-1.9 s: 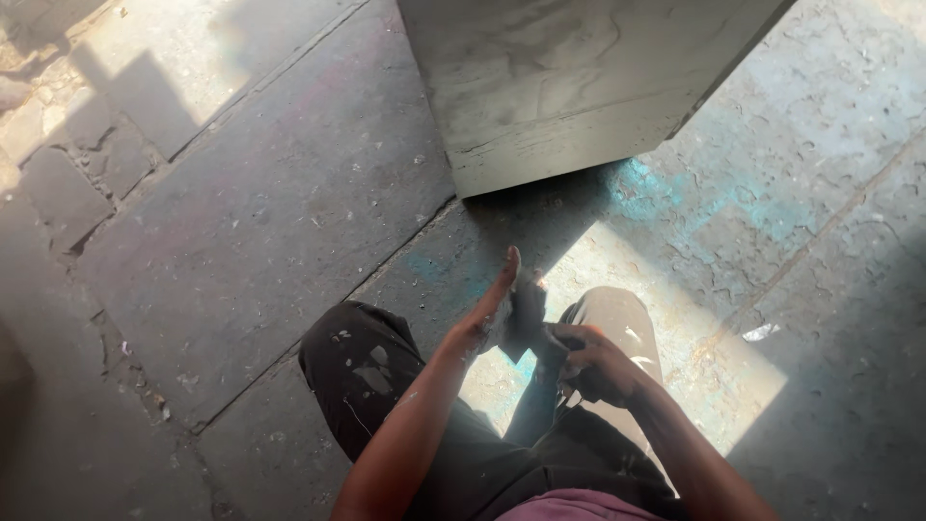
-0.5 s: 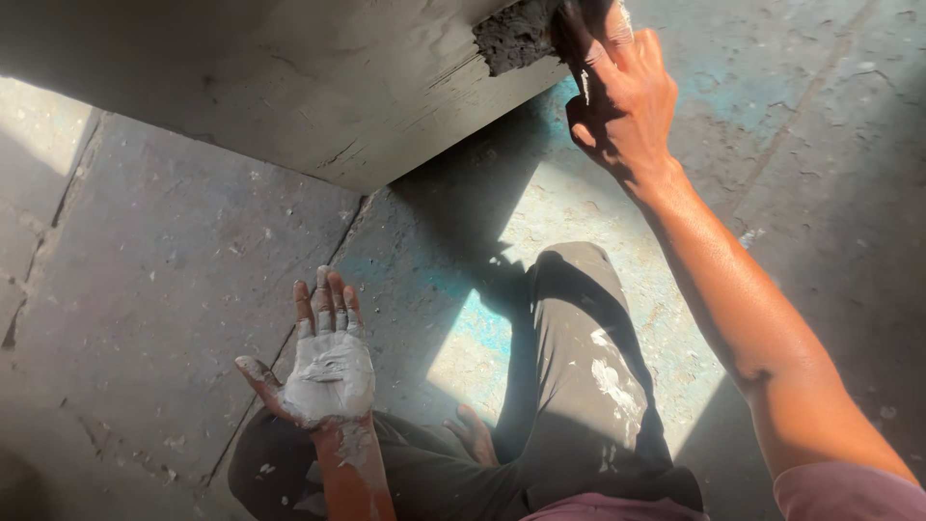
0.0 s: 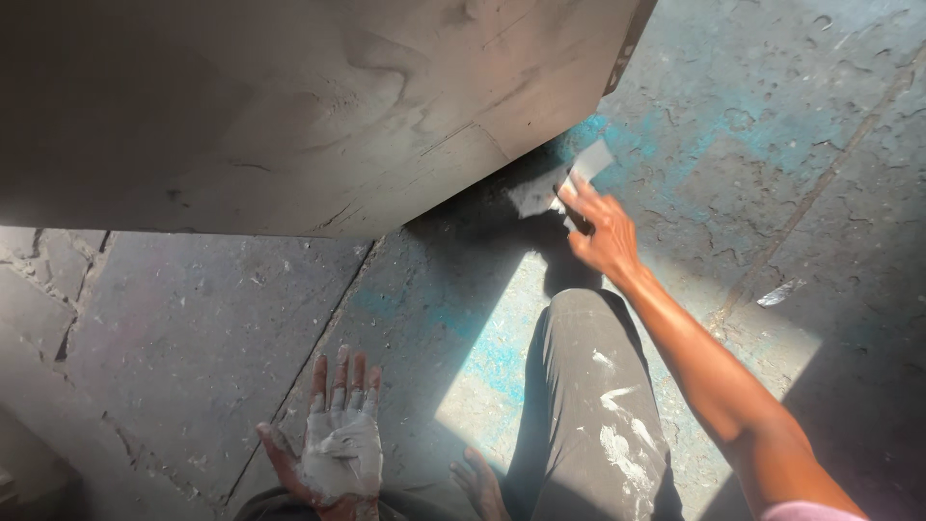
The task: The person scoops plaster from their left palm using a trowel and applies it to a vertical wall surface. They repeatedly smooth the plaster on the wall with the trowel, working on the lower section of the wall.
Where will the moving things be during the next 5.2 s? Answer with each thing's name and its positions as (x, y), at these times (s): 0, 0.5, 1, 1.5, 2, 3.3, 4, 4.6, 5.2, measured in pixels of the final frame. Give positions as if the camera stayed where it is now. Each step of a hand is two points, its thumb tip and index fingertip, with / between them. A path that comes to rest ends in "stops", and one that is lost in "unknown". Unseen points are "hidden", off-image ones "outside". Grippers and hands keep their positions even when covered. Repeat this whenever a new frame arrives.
wide-bladed plastering trowel: (564, 185) (450, 431) (402, 425) (493, 217) (524, 135) (313, 417) (387, 186) (438, 248) (411, 438)
left hand: (257, 420)/(326, 356) (379, 344)/(427, 311) outside/(253, 381) (169, 410)/(253, 320) (213, 392)/(290, 319) (163, 497)/(178, 366) (160, 412)/(207, 330) (153, 408)/(227, 326) (299, 351)/(334, 296)
right hand: (575, 236)/(559, 189) (497, 464)/(452, 420) outside/(402, 437) (506, 286)/(482, 236) (538, 191)/(503, 140) (351, 476)/(323, 399) (431, 243)/(371, 212) (458, 283)/(433, 241) (451, 479)/(428, 439)

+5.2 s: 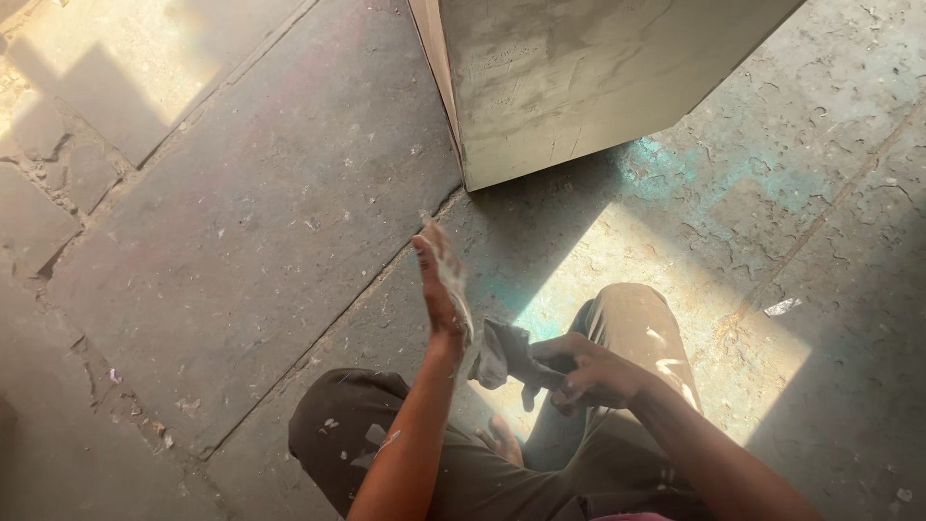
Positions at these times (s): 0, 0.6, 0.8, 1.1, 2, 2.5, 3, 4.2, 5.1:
wide-bladed plastering trowel: (509, 356) (470, 280) (492, 305) (502, 266) (544, 149) (539, 35) (530, 133) (507, 332) (522, 159)
left hand: (421, 251)/(429, 223) (356, 262)/(386, 179) (280, 240)/(362, 163) (366, 238)/(419, 180) (278, 249)/(356, 188) (265, 256)/(340, 195) (248, 304)/(309, 252) (424, 216)/(452, 198) (253, 342)/(323, 271)
right hand: (561, 388)/(519, 363) (496, 346)/(478, 272) (518, 349)/(495, 278) (529, 329)/(508, 265) (551, 226)/(546, 155) (541, 135)/(533, 61) (506, 164)/(518, 130) (558, 381)/(513, 331) (509, 187)/(502, 158)

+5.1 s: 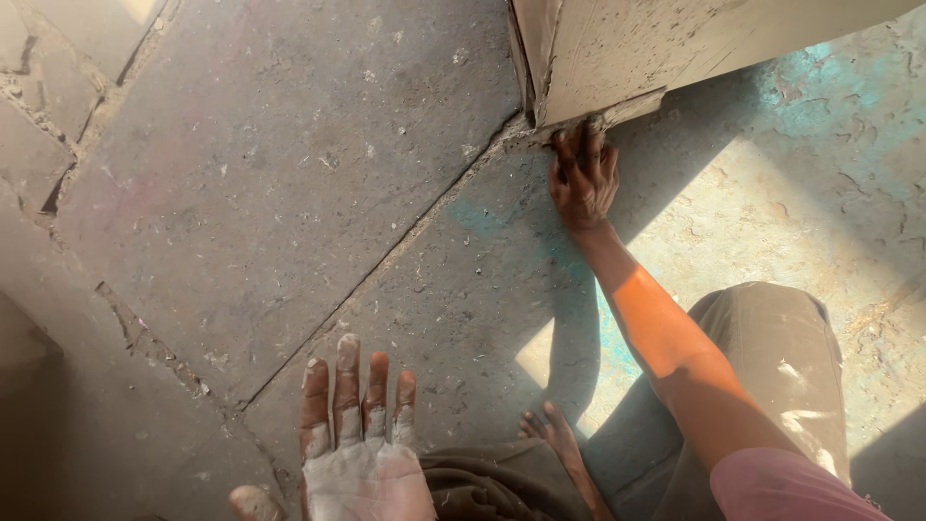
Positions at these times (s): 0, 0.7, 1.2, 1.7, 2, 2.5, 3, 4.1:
wide-bladed plastering trowel: (586, 122) (510, 340) (619, 218) (659, 8) (613, 110) (535, 231) (554, 379) (517, 394)
left hand: (229, 477)/(320, 348) (449, 395)/(429, 217) (254, 307)/(334, 203) (252, 310)/(336, 205) (252, 356)/(341, 243) (358, 277)/(395, 206) (383, 297)/(395, 196) (379, 244)/(459, 178)
right hand: (563, 157)/(560, 123) (548, 448)/(509, 338) (609, 317)/(596, 256) (685, 142)/(693, 15) (600, 179)/(602, 115) (566, 290)/(550, 231) (621, 448)/(551, 364) (578, 436)/(531, 351)

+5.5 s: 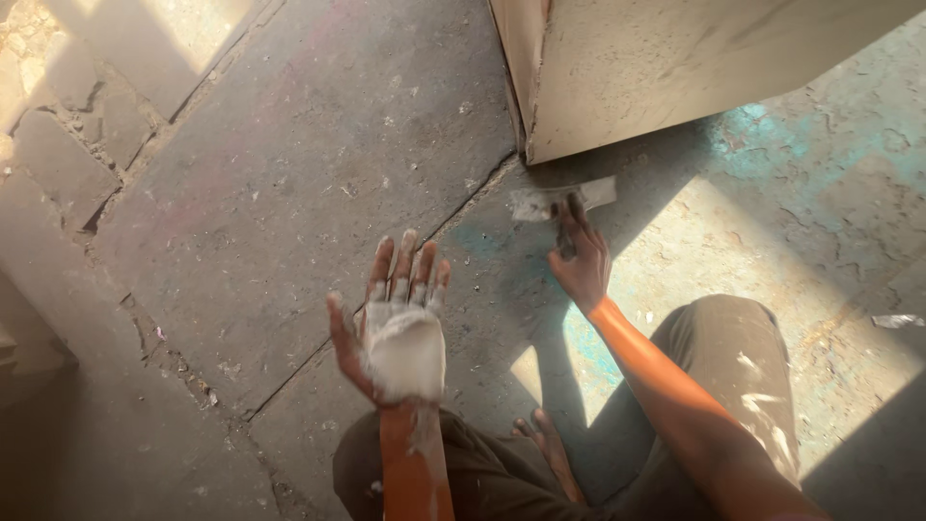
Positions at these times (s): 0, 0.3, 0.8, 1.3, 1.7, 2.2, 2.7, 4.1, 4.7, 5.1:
wide-bladed plastering trowel: (564, 203) (536, 312) (529, 312) (541, 304) (651, 143) (576, 150) (551, 258) (729, 200) (505, 229) (536, 326)
left hand: (330, 303)/(387, 245) (482, 275)/(503, 256) (432, 321)/(432, 220) (295, 281)/(372, 198) (293, 269)/(368, 197) (283, 302)/(359, 220) (421, 251)/(430, 199) (265, 291)/(332, 215) (307, 291)/(326, 238) (322, 257)/(361, 231)
right hand: (555, 252)/(561, 204) (579, 365)/(543, 312) (559, 429)/(531, 333) (548, 355)/(539, 289) (656, 173)/(653, 80) (566, 205)/(557, 156) (575, 310)/(560, 255) (677, 257)/(657, 184) (525, 289)/(514, 238) (565, 400)/(549, 329)

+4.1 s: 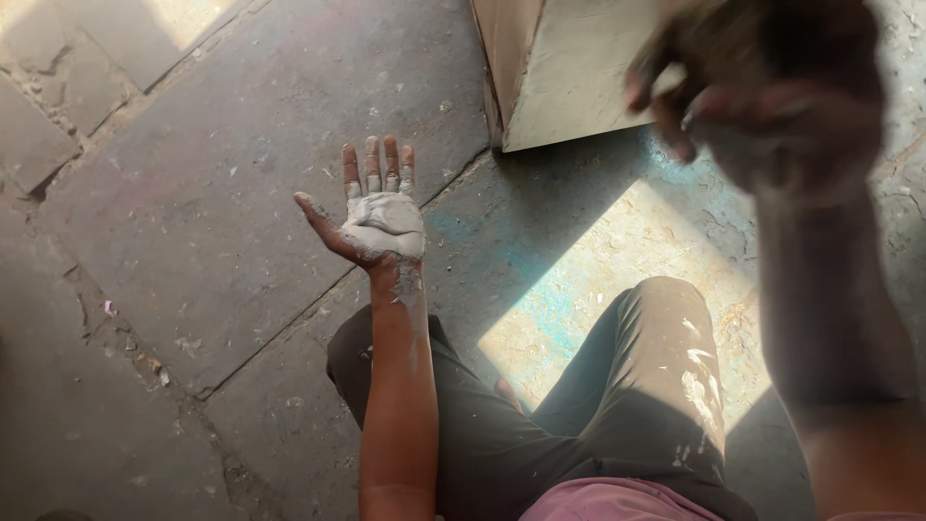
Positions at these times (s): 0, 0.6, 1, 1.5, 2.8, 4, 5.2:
wide-bladed plastering trowel: (738, 51) (500, 183) (537, 251) (542, 115) (625, 237) (590, 54) (586, 222)
left hand: (294, 198)/(351, 146) (339, 197)/(345, 167) (343, 179)/(367, 175) (300, 212)/(349, 181) (495, 163)/(538, 159) (403, 186)/(464, 164) (502, 195)/(475, 133)
right hand: (694, 111)/(690, 41) (517, 237)/(506, 194) (562, 317)/(549, 253) (536, 165)/(525, 125) (642, 286)/(635, 238) (594, 121)/(607, 57) (620, 304)/(580, 249)

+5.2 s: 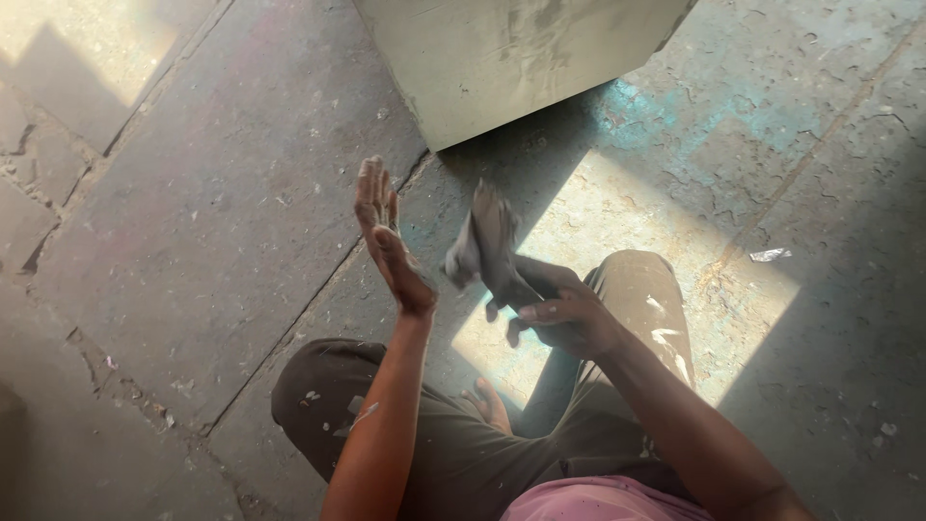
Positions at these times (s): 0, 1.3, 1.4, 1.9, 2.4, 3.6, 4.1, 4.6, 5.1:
wide-bladed plastering trowel: (489, 246) (548, 249) (545, 245) (608, 151) outside outside (565, 241) (575, 300) (538, 276)
left hand: (385, 238)/(371, 176) (447, 192)/(498, 161) (451, 197)/(500, 163) (373, 181)/(445, 150) (357, 181)/(428, 150) (346, 189)/(414, 159) (467, 222)/(498, 184) (478, 287)/(483, 163) (279, 260)/(366, 167)
right hand: (529, 325)/(492, 272) (574, 298)/(553, 244) (570, 299)/(549, 244) (611, 224)/(566, 188) outside (628, 80)/(585, 21) (604, 307)/(575, 247) (599, 421)/(564, 330) (551, 334)/(536, 267)

